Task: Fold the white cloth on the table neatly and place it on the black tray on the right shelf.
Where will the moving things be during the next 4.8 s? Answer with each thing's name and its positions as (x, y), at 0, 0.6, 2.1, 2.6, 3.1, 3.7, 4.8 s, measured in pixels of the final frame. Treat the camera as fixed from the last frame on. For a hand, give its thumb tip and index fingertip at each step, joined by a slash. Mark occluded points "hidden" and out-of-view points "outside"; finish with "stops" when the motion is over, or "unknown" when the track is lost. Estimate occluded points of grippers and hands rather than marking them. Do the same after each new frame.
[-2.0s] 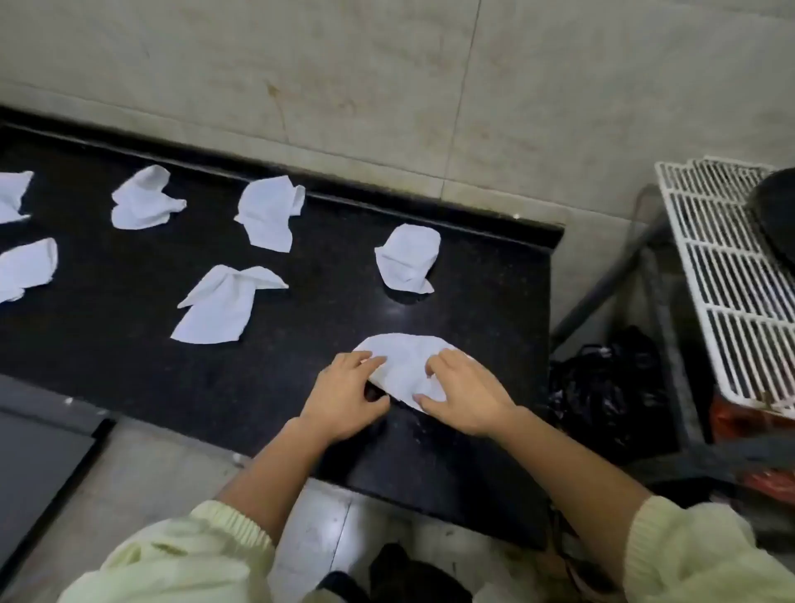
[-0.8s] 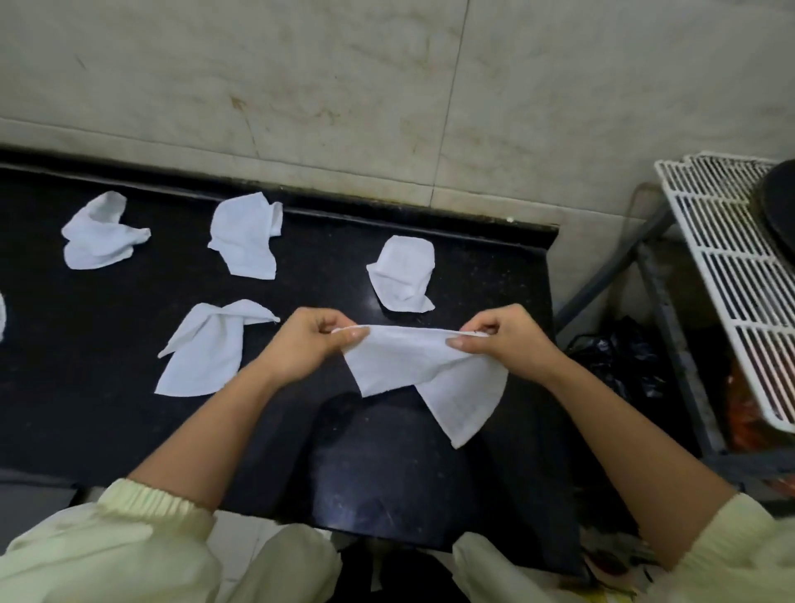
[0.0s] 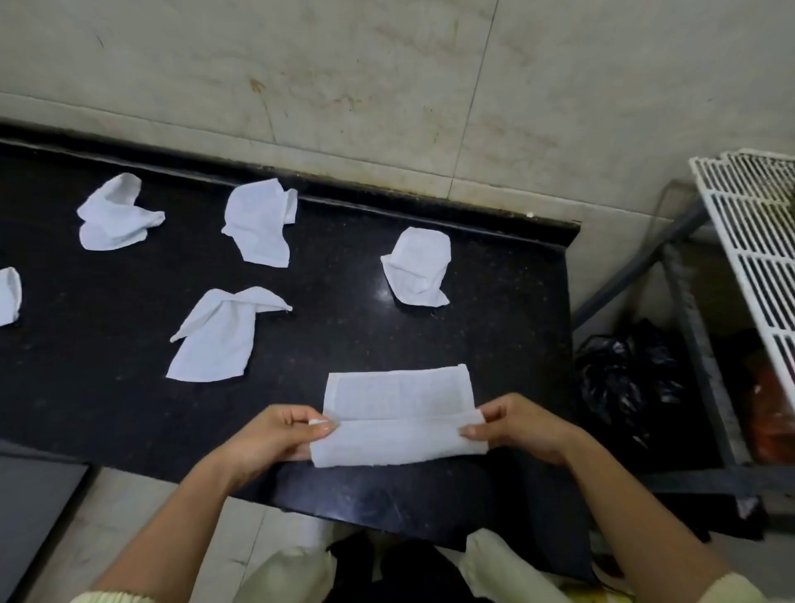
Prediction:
white cloth: (400, 419) (402, 410) (384, 407) (368, 387) (369, 409) (385, 398) (779, 191)
left hand: (339, 432)/(335, 439) (339, 377)/(334, 383) (346, 418)/(340, 402) (318, 390)/(333, 414) (324, 409)/(322, 420) (352, 409)/(346, 416) outside
right hand: (462, 435)/(458, 434) (461, 378)/(460, 386) (407, 391)/(417, 382) (335, 413)/(346, 398) (391, 397)/(388, 391) (381, 392)/(386, 384) outside

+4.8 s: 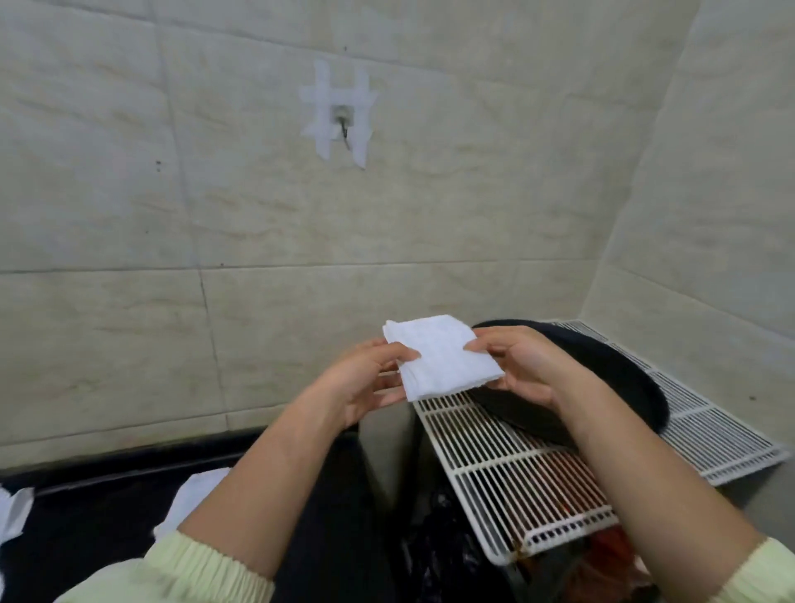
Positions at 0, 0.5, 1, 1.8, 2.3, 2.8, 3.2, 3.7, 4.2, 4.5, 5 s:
white cloth: (441, 356) (504, 377) (509, 390) (529, 371) (529, 371) (529, 371) (529, 371) (529, 371) (529, 371) (529, 371) hidden
white cloth: (193, 497) (193, 497) (193, 497) (193, 497) (193, 497) (202, 509) (205, 506) (202, 543) (200, 530) (189, 507) outside
left hand: (418, 358)/(416, 346) (513, 370)/(505, 361) (516, 385)/(505, 367) (327, 399)/(319, 387) (138, 544)/(139, 528) (161, 579)/(179, 539) (176, 565)/(179, 552) (147, 551)/(149, 546) (118, 512)/(100, 548) (101, 528)/(84, 532) outside
right hand: (466, 351)/(451, 345) (550, 364)/(540, 356) (559, 378)/(552, 367) (378, 374)/(367, 361) (219, 524)/(215, 506) (210, 562)/(209, 534) (212, 533)/(214, 536) (218, 494)/(207, 509) (234, 458)/(229, 457) (247, 461)/(242, 459) outside

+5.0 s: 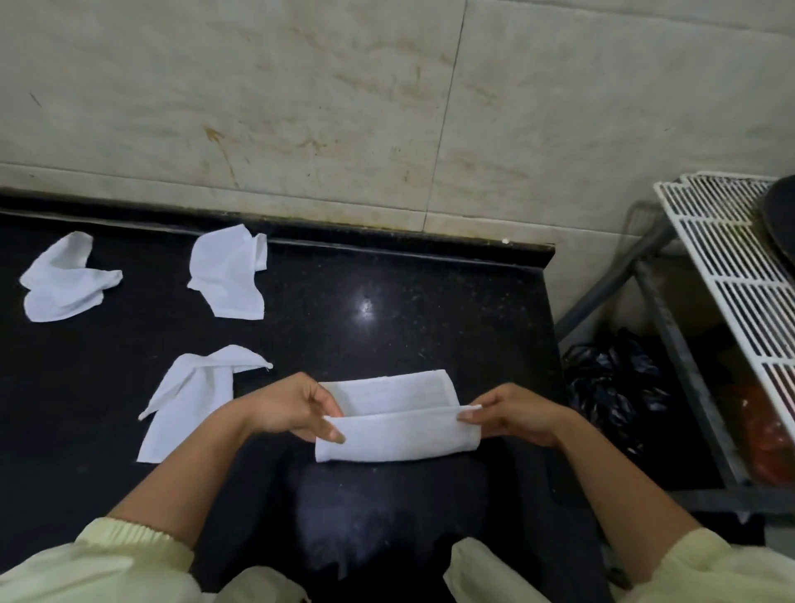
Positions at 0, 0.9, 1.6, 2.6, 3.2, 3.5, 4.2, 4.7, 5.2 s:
white cloth: (397, 419) (388, 408) (386, 411) (358, 412) (343, 402) (343, 412) (349, 417) (370, 406) (464, 298)
left hand: (342, 441)/(343, 434) (328, 380)/(319, 370) (344, 440)/(327, 411) (324, 439)/(319, 413) (305, 413)/(317, 411) (320, 411)/(310, 428) (321, 426)/(308, 438) (343, 417)/(339, 409) (435, 297)/(437, 267)
right hand: (460, 421)/(456, 423) (438, 372)/(450, 378) (447, 420)/(457, 424) (376, 393)/(383, 383) (325, 412)/(326, 411) (343, 397)/(337, 406) (378, 410)/(384, 413) (391, 402)/(388, 394) (492, 301)/(489, 285)

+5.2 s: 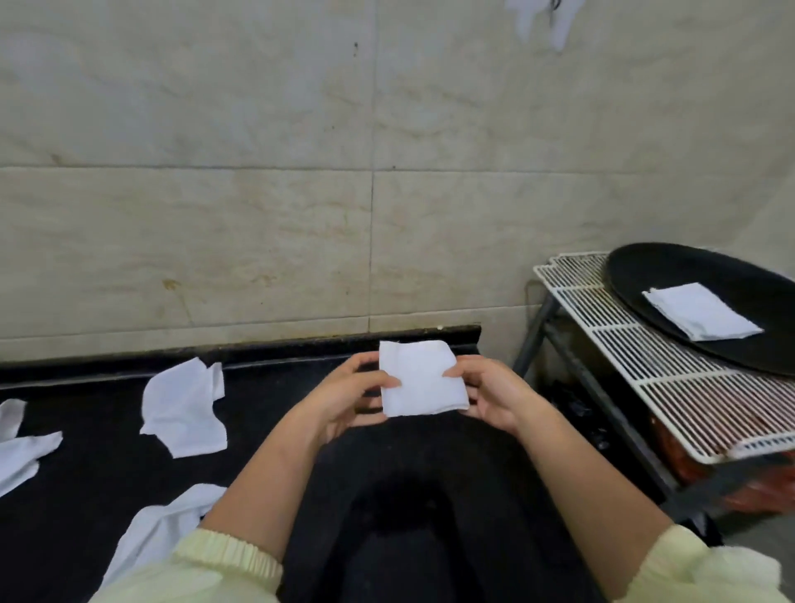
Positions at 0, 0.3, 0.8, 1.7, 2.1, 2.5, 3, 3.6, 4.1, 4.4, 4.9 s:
white cloth: (421, 378) (513, 306) (694, 288) (703, 303) (697, 310) (715, 302) (715, 302) hidden hidden hidden hidden
white cloth: (155, 532) (155, 532) (155, 532) (155, 532) (155, 532) (155, 532) (155, 532) (155, 532) (162, 550) (152, 537) (131, 519)
left hand: (398, 382)/(394, 357) (494, 300)/(488, 284) (697, 282)/(691, 275) (707, 300)/(706, 296) (701, 303)/(678, 289) (617, 277)/(604, 269) (366, 456)/(357, 438) outside outside/(151, 594) (127, 592)/(137, 589) (77, 502)/(70, 519)
right hand: (444, 376)/(439, 363) (548, 305)/(539, 299) (741, 285)/(723, 280) (746, 299)/(740, 294) (746, 302)/(742, 295) (664, 280)/(658, 269) (421, 446)/(425, 420) (216, 574)/(220, 540) (188, 599)/(192, 573) (165, 571)/(170, 567) (184, 484)/(167, 491)

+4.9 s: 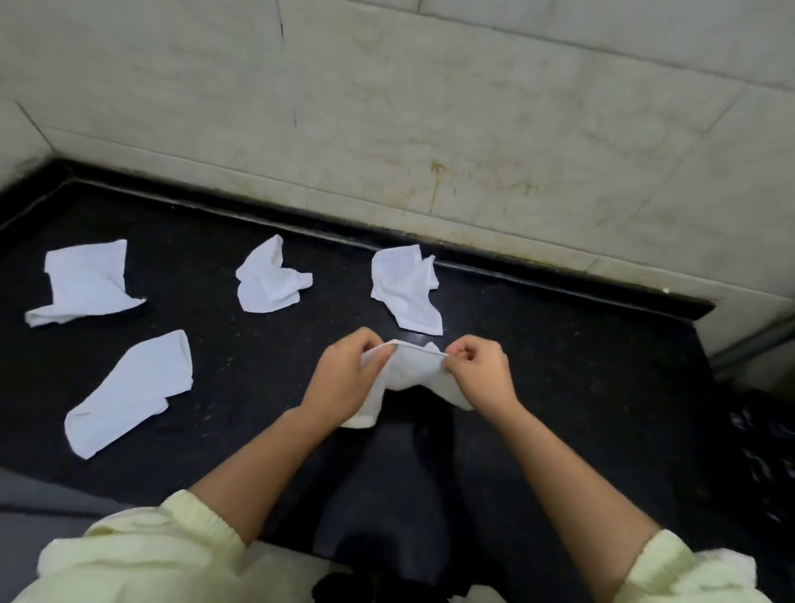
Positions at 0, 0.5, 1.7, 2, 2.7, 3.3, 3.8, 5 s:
white cloth: (407, 373) (415, 329) (425, 414) (423, 412) (423, 409) (424, 411) (423, 410) (387, 400)
left hand: (391, 346)/(382, 357) (386, 282)/(381, 284) (373, 385)/(374, 389) (373, 372)/(367, 374) (402, 427)/(383, 407) (379, 434)/(360, 399) (365, 418)/(354, 398) (355, 395)/(356, 414)
right hand: (451, 362)/(443, 362) (483, 302)/(489, 304) (476, 391)/(482, 392) (476, 382)/(481, 385) (470, 420)/(474, 435) (486, 430)/(497, 426) (483, 410)/(488, 419) (367, 414)/(369, 402)

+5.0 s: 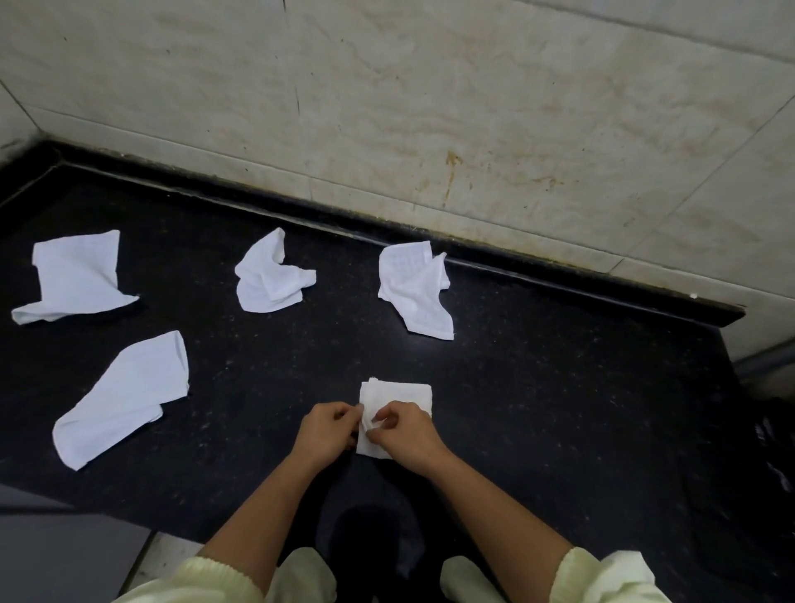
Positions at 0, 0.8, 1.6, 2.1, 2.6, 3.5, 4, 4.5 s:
white cloth: (394, 410) (400, 424) (636, 413) outside outside outside outside outside
left hand: (360, 406)/(361, 427) (379, 417)/(368, 429) (582, 398)/(579, 370) outside outside outside outside outside
right hand: (373, 428)/(374, 414) (424, 423)/(429, 425) (640, 411)/(629, 391) outside outside outside outside outside

